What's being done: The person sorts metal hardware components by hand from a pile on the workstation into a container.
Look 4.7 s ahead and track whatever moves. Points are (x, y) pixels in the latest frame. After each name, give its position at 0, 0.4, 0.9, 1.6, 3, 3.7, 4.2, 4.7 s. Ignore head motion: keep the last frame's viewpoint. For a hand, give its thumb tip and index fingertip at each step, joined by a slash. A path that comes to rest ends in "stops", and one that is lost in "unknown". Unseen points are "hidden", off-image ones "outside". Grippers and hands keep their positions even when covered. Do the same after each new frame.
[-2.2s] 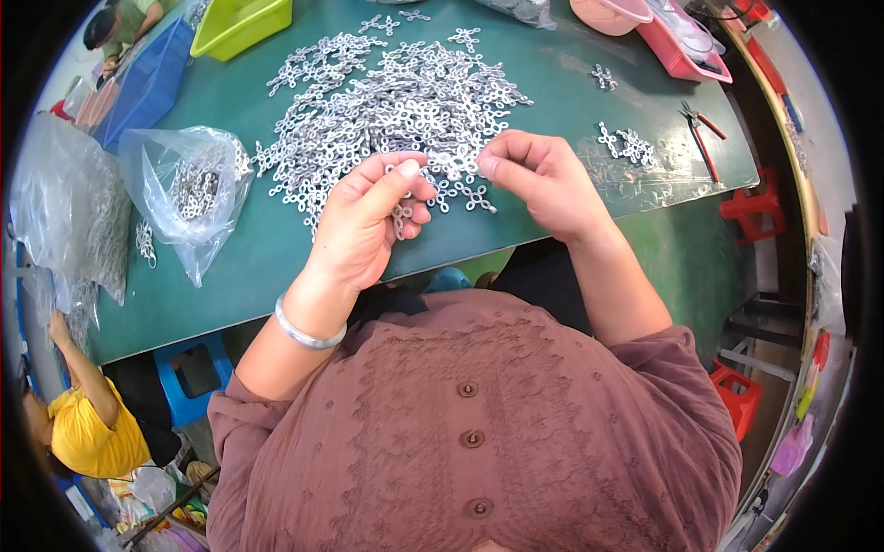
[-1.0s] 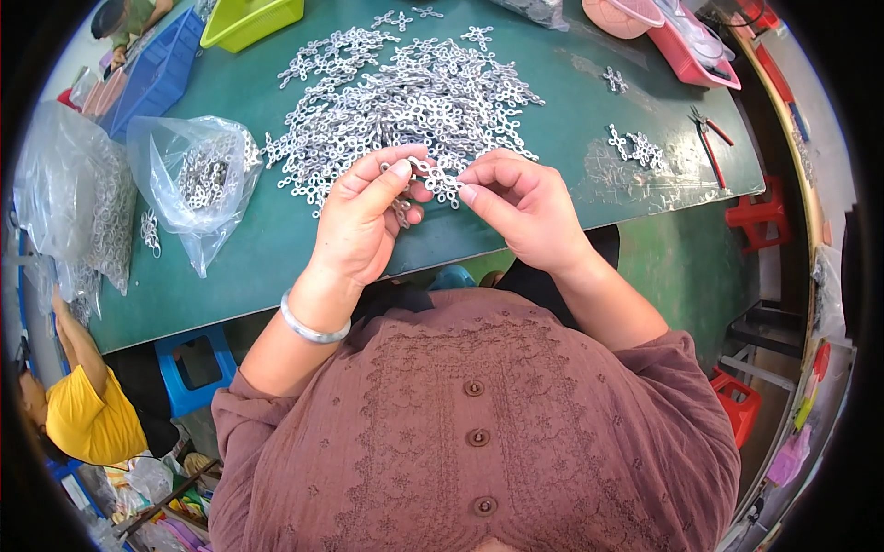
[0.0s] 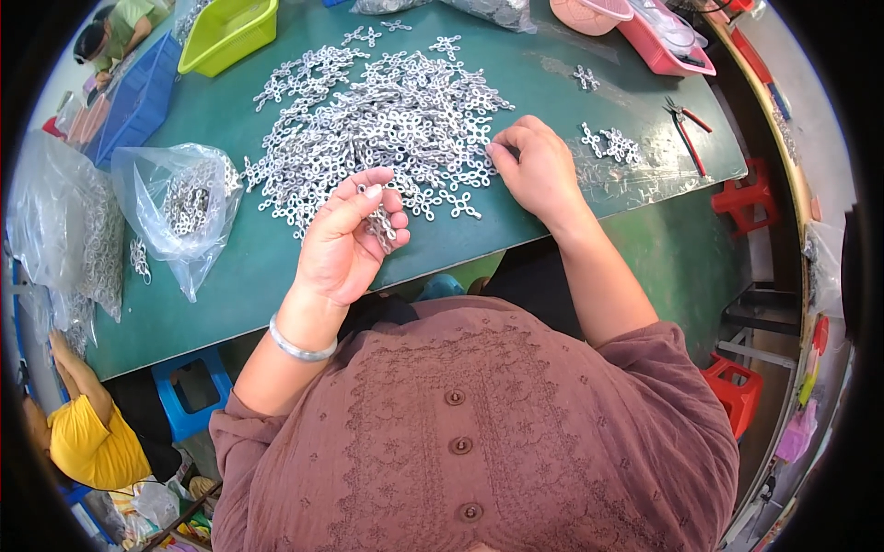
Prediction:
silver looped metal cross: (475, 149) (453, 170) (420, 192) (416, 193) hidden hidden hidden hidden
silver looped metal cross: hidden hidden hidden hidden (481, 168) (424, 197) stops
left hand: (369, 186)/(384, 179) (391, 181)/(401, 174) (384, 174)/(388, 185) (380, 182)/(393, 171) (395, 187)/(407, 183) (390, 179)/(397, 184) (388, 183)/(399, 185) (388, 187)/(404, 177)
right hand: (494, 147)/(500, 145) (475, 167)/(475, 171) (454, 185)/(445, 196) (442, 199)/(441, 198) (500, 166)/(503, 165) (458, 194)/(442, 202) (450, 204)/(441, 199) (449, 204)/(445, 180)

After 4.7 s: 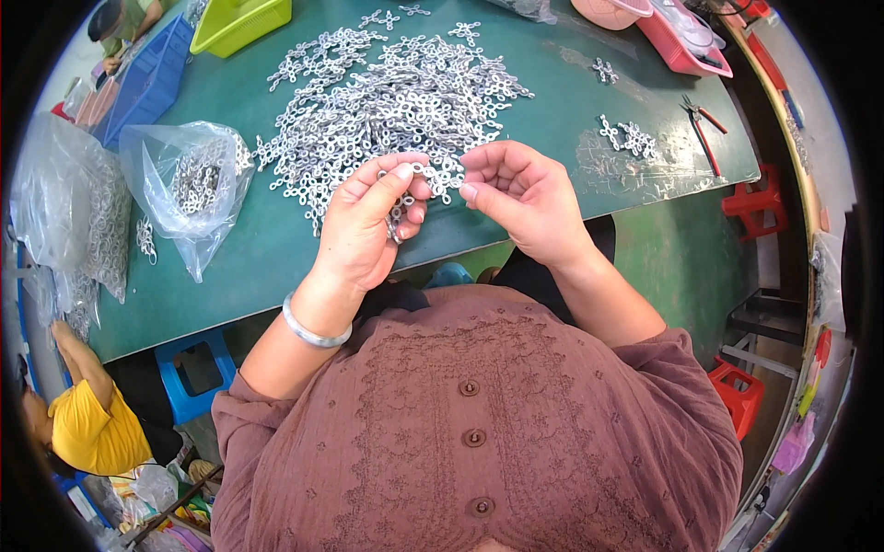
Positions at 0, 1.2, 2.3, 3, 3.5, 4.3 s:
handful of silver metal crosses: (396, 214) (199, 183) (190, 185) (190, 185) (190, 185) hidden
silver looped metal cross: hidden (466, 156) (418, 146) (413, 171) (409, 176) (574, 145)
left hand: (405, 168)/(422, 159) (185, 146)/(198, 135) (337, 149)/(348, 132) (374, 167)/(391, 161) (372, 168)/(399, 154) (331, 231)/(339, 203)
right hand: (467, 188)/(463, 164) (481, 156)/(481, 146) (445, 147)/(446, 149) (442, 177)/(434, 180) (438, 192)/(437, 183) (607, 172)/(610, 165)

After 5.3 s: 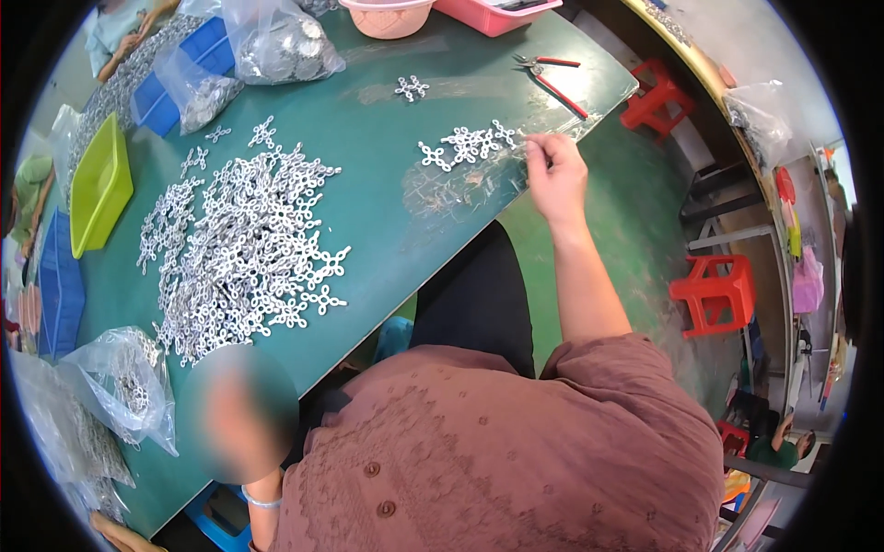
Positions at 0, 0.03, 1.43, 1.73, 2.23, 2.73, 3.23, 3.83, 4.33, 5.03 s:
silver looped metal cross: hidden hidden (311, 233) (307, 244) (284, 316) (280, 318) (276, 316) (274, 324) (273, 354) (269, 354)
silver looped metal cross: hidden hidden hidden hidden hidden hidden hidden (312, 283) (340, 258) (290, 313)
left hand: (253, 393)/(229, 369) (253, 391)/(229, 367) (246, 383)/(241, 371) (242, 374)/(239, 358) (258, 329)/(271, 323) (250, 326)/(264, 331) (248, 331)/(261, 315) (245, 334)/(258, 316) (250, 328)/(263, 312) (266, 326)/(275, 319)
right hand: (530, 144)/(531, 140) (538, 144)/(538, 140) (331, 233)/(327, 228) (326, 237)/(321, 232) (300, 307)/(303, 306) (290, 299)/(291, 307) (293, 311)/(298, 314) (318, 268)/(307, 259) (358, 247)/(355, 240) (313, 305)/(310, 303)

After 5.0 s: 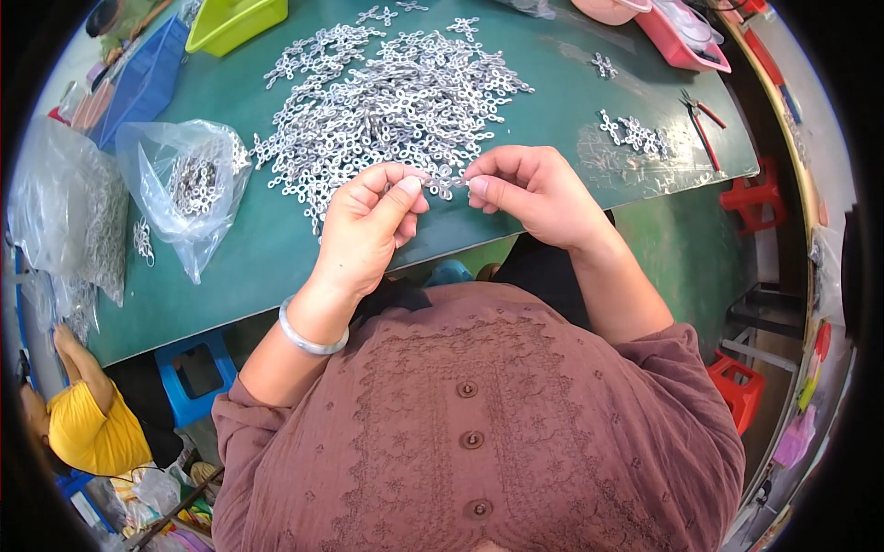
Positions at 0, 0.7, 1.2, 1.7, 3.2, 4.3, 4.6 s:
silver looped metal cross: (443, 181) (432, 178) (428, 171) (420, 185) (432, 194) (430, 181) (432, 182)
left hand: (413, 180)/(424, 179) (396, 170)/(416, 158) (393, 160)/(416, 142) (389, 164)/(412, 156) (413, 174)/(424, 186) (394, 161)/(409, 176) (398, 159)/(408, 173)
right hand: (476, 183)/(468, 182) (462, 193)/(457, 184) (456, 186)/(449, 189) (451, 198)/(449, 196) (454, 194)/(454, 185) (459, 186)/(451, 192) (460, 188)/(453, 190)

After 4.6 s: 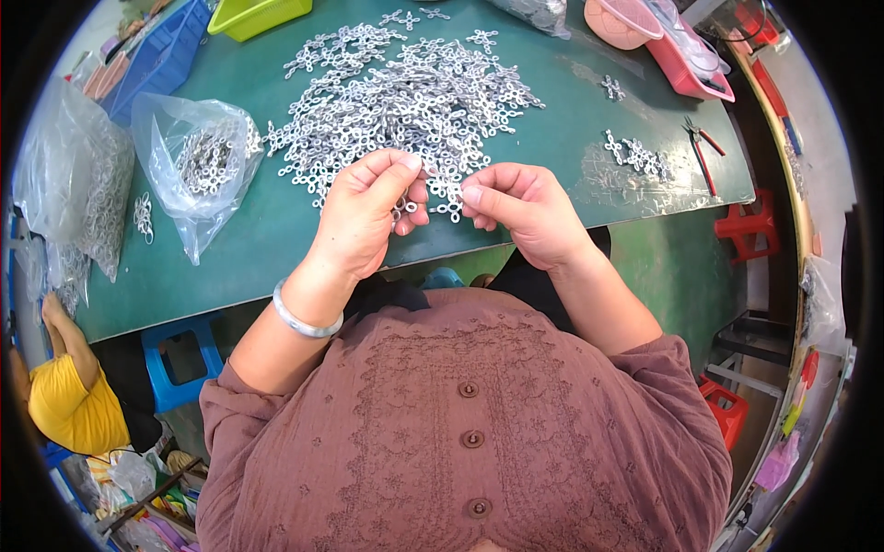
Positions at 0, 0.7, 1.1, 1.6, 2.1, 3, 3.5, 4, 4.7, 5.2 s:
silver looped metal cross: (442, 184) (539, 157) (539, 161) (528, 155) hidden hidden hidden hidden hidden hidden
small bunch of silver metal crosses: (403, 207) (399, 212) (353, 234) (371, 242) (383, 242) (404, 244) (406, 238) (408, 232) (392, 223) (431, 230)
silver looped metal cross: hidden (452, 207) (452, 207) (452, 207) (454, 208) (449, 201) (455, 203) (567, 146) (632, 149) hidden
silver looped metal cross: hidden hidden hidden hidden hidden hidden hidden (484, 167) (487, 166) (486, 190)
left hand: (412, 158)/(420, 173) (411, 165)/(429, 165) (358, 189)/(376, 187) (373, 198)/(394, 197) (391, 204)/(409, 195) (416, 200)/(426, 203) (426, 202)/(434, 189) (418, 194)/(432, 185) (399, 201)/(413, 181) (445, 187)/(456, 188)
right hand: (469, 192)/(462, 194) (557, 176)/(563, 176) (576, 193)/(581, 185) (550, 176)/(554, 174) (484, 214)/(485, 196) (479, 212)/(478, 202) (483, 216)/(483, 204) (580, 172)/(585, 167) (509, 181)/(509, 172) (516, 199)/(521, 187)

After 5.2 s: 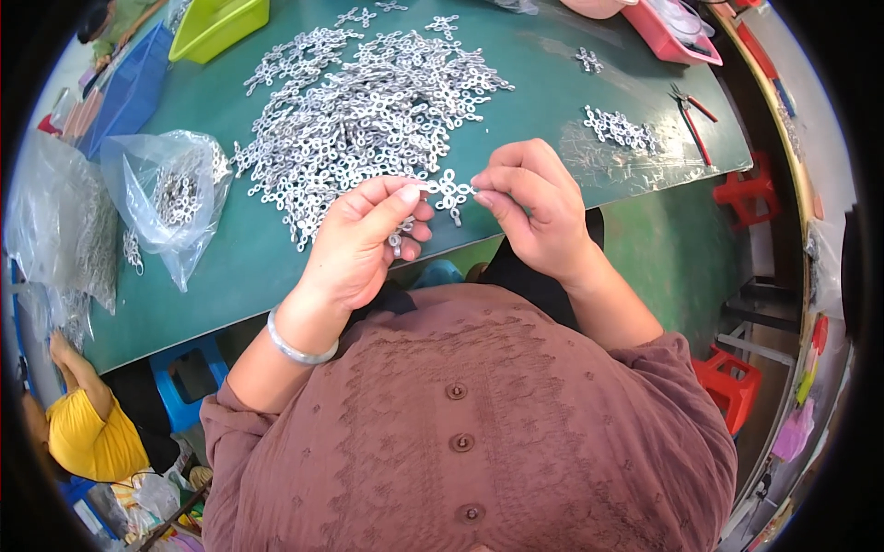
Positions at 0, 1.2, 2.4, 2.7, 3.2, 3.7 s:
small bunch of silver metal crosses: (399, 236) (383, 248) (365, 224) (375, 232) stops
silver looped metal cross: (447, 189) (431, 194) (366, 222) hidden hidden hidden
silver looped metal cross: (453, 207) (453, 207) (453, 207) (450, 193) (438, 201) (435, 201)
left hand: (408, 190)/(421, 188) (399, 200)/(410, 184) (354, 185)/(372, 185) (382, 192)/(394, 184) (403, 196)/(411, 182) (401, 199)/(409, 186)
right hand: (485, 193)/(488, 181) (463, 198)/(460, 191) (464, 228)/(478, 212) (475, 209)/(484, 208) (472, 211)/(480, 207) (470, 210)/(477, 204)

